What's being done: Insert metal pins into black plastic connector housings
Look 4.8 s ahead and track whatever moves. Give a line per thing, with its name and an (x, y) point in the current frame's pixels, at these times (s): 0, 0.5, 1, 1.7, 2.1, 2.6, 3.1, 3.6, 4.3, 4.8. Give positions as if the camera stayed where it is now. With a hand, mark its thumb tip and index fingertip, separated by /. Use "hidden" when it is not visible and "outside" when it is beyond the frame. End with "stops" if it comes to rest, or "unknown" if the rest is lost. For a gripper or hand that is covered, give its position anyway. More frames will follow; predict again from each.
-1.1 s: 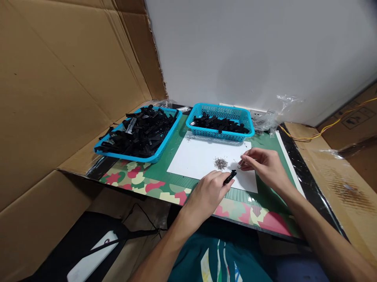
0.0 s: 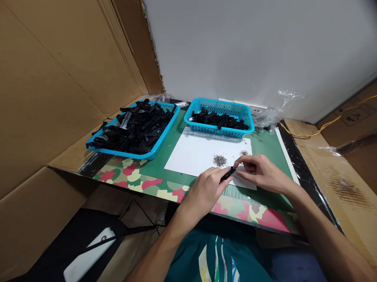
black plastic connector housing: (227, 175) (223, 171) (221, 171) (214, 170) (217, 170) (217, 175) (226, 174) (227, 176) stops
thin metal insertion tool: hidden hidden hidden hidden hidden hidden (242, 164) (238, 168) (247, 151) (242, 154)
left hand: (231, 178)/(234, 172) (228, 171)/(231, 164) (227, 168)/(233, 168) (224, 168)/(228, 171) (228, 171)/(230, 171) (230, 174)/(229, 176) (228, 179)/(232, 171) (229, 181)/(231, 174) stops
right hand: (237, 170)/(235, 170) (238, 168)/(235, 170) (235, 167)/(233, 169) (230, 169)/(227, 168) (233, 170)/(229, 170) (232, 172)/(230, 174) (236, 170)/(239, 173) (233, 170)/(238, 174) (238, 154)/(237, 156) (231, 159)/(238, 163)

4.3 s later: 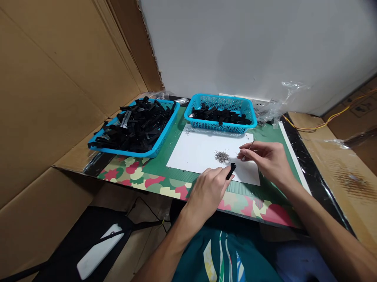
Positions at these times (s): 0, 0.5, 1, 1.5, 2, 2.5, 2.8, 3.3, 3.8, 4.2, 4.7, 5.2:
black plastic connector housing: (230, 172) (231, 172) (227, 172) (208, 160) (215, 154) (219, 158) (214, 155) (212, 150) (220, 157) (222, 157) (221, 164) (224, 171)
thin metal insertion tool: (250, 146) (245, 149) (246, 144) (237, 149) (240, 153) (231, 167) (232, 166) (233, 165) (236, 180) (236, 180) (238, 170) (239, 147)
left hand: (230, 178)/(232, 170) (231, 178)/(233, 170) (231, 173)/(235, 166) (216, 160)/(219, 160) (219, 162)/(223, 163) (224, 164)/(224, 171) (218, 159)/(216, 168) (214, 158)/(219, 161) (223, 168)/(216, 151) (223, 168)/(224, 152) (225, 167)/(225, 156) (222, 172)/(226, 167)
right hand: (240, 150)/(239, 152) (233, 154)/(240, 158) (239, 147)/(239, 150) (229, 157)/(230, 158) (233, 157)/(233, 159) (223, 169)/(220, 167) (221, 165)/(218, 165) (226, 160)/(223, 162) (228, 171)/(221, 173) (227, 169)/(221, 173) (228, 164)/(224, 166) (236, 154)/(225, 155)

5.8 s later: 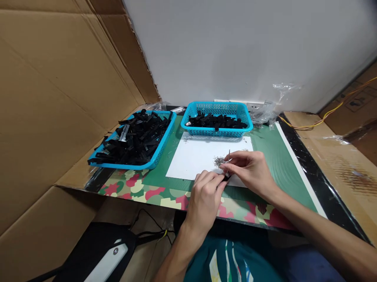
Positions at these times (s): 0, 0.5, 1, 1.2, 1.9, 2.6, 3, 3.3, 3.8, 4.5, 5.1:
black plastic connector housing: (226, 178) (227, 179) (223, 168) (212, 135) hidden hidden hidden hidden hidden hidden hidden
black plastic connector housing: hidden hidden hidden hidden hidden hidden (137, 103) (143, 108) (209, 152) (214, 169) (225, 174)
thin metal insertion tool: (229, 157) (228, 163) (256, 139) (253, 136) (260, 128) (256, 148) (241, 152) (241, 151) (238, 149) (232, 162) (238, 162)
left hand: (224, 181)/(228, 180) (224, 182)/(229, 183) (221, 171)/(223, 164) (212, 139)/(211, 130) (170, 112)/(172, 114) (149, 118)/(148, 118) (141, 102)/(139, 102) (138, 93)/(141, 95) (220, 152)/(216, 148) (225, 166)/(226, 168) (234, 182)/(232, 166)
right hand: (221, 165)/(224, 166) (221, 169)/(226, 175) (246, 143)/(246, 142) (251, 136)/(249, 138) (264, 130)/(257, 130) (250, 152)/(251, 155) (237, 154)/(235, 155) (235, 154)/(233, 159) (233, 152)/(235, 158) (228, 163)/(227, 168) (241, 161)/(242, 165)

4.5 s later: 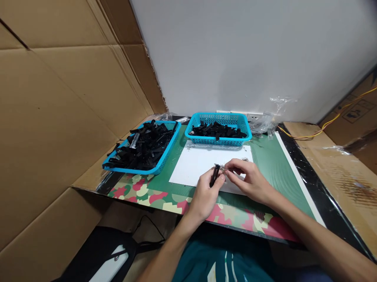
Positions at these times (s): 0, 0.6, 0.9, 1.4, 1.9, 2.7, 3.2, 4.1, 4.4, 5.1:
black plastic connector housing: (214, 175) (225, 181) (226, 183) (228, 186) (229, 188) (228, 187) (228, 186) (212, 173) (214, 173) (213, 184)
thin metal insertion tool: (230, 169) (236, 169) (235, 171) (234, 173) (234, 177) (236, 168) (236, 163) (232, 168) (234, 169) hidden
left hand: (224, 174)/(226, 175) (232, 189)/(232, 173) (231, 190)/(230, 179) (231, 193)/(231, 184) (232, 195)/(232, 186) (231, 193)/(231, 184) (230, 192)/(231, 184) (213, 177)/(215, 174) (214, 179)/(221, 177) (223, 186)/(226, 184)
right hand: (226, 171)/(226, 175) (240, 169)/(240, 173) (236, 173)/(237, 179) (234, 175)/(235, 181) (235, 180)/(238, 186) (240, 170)/(233, 173) (227, 169)/(235, 170) (228, 173)/(228, 174) (229, 173)/(230, 176) (222, 185)/(220, 187)

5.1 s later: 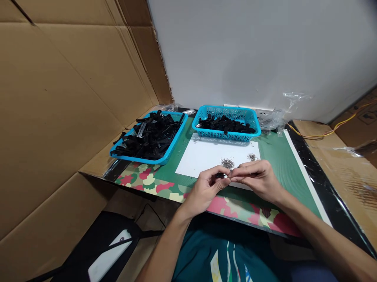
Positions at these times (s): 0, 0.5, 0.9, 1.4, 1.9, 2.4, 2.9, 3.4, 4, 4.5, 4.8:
black plastic connector housing: (220, 176) (215, 176) (221, 175) (225, 168) (230, 171) (232, 173) (234, 174) (233, 176) (233, 179) (231, 181) (231, 181)
thin metal insertion tool: hidden hidden hidden (243, 186) (245, 189) (248, 185) (251, 188) (251, 183) (244, 164) (239, 160) (237, 161)
left hand: (232, 178)/(234, 177) (228, 175)/(226, 178) (233, 177)/(232, 177) (227, 179)/(224, 161) (227, 183)/(227, 163) (227, 185)/(229, 166) (227, 186)/(230, 166) (226, 178)/(226, 178) (229, 180)/(230, 178) (232, 184)/(234, 179) (232, 184)/(234, 179)
right hand: (231, 178)/(227, 180) (229, 178)/(225, 180) (233, 177)/(232, 179) (236, 180)/(235, 186) (237, 185)/(236, 190) (237, 188)/(237, 192) (238, 189)/(240, 196) (237, 182)/(232, 181) (241, 169)/(231, 169) (232, 167)/(235, 168) (230, 169)/(234, 173)

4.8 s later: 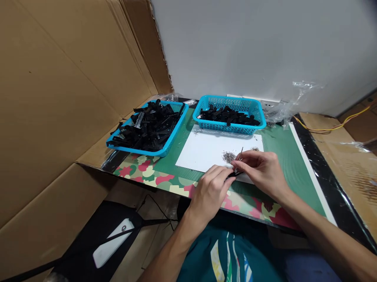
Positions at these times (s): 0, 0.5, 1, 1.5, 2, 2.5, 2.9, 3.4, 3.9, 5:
black plastic connector housing: (233, 175) (234, 174) (234, 173) (235, 165) hidden hidden hidden hidden hidden hidden
black plastic connector housing: hidden hidden hidden hidden hidden hidden hidden hidden (140, 104) (224, 148)
thin metal insertion tool: (240, 154) (241, 158) (246, 154) (273, 127) (269, 128) (265, 146) (265, 146) (271, 145) (267, 145) (262, 145)
left hand: (233, 177)/(236, 172) (233, 177)/(237, 174) (233, 176)/(236, 172) (229, 166)/(231, 162) (250, 111)/(249, 110) (174, 103)/(176, 105) (157, 122)/(156, 121) (151, 119)/(151, 121) (148, 106)/(147, 102) (227, 141)/(227, 136)
right hand: (232, 162)/(236, 166) (233, 165)/(236, 170) (237, 159)/(239, 164) (274, 131)/(267, 131) (270, 132)/(262, 131) (260, 148)/(259, 151) (260, 151)/(263, 154) (268, 141)/(268, 142) (264, 144)/(263, 148) (260, 146)/(257, 147)

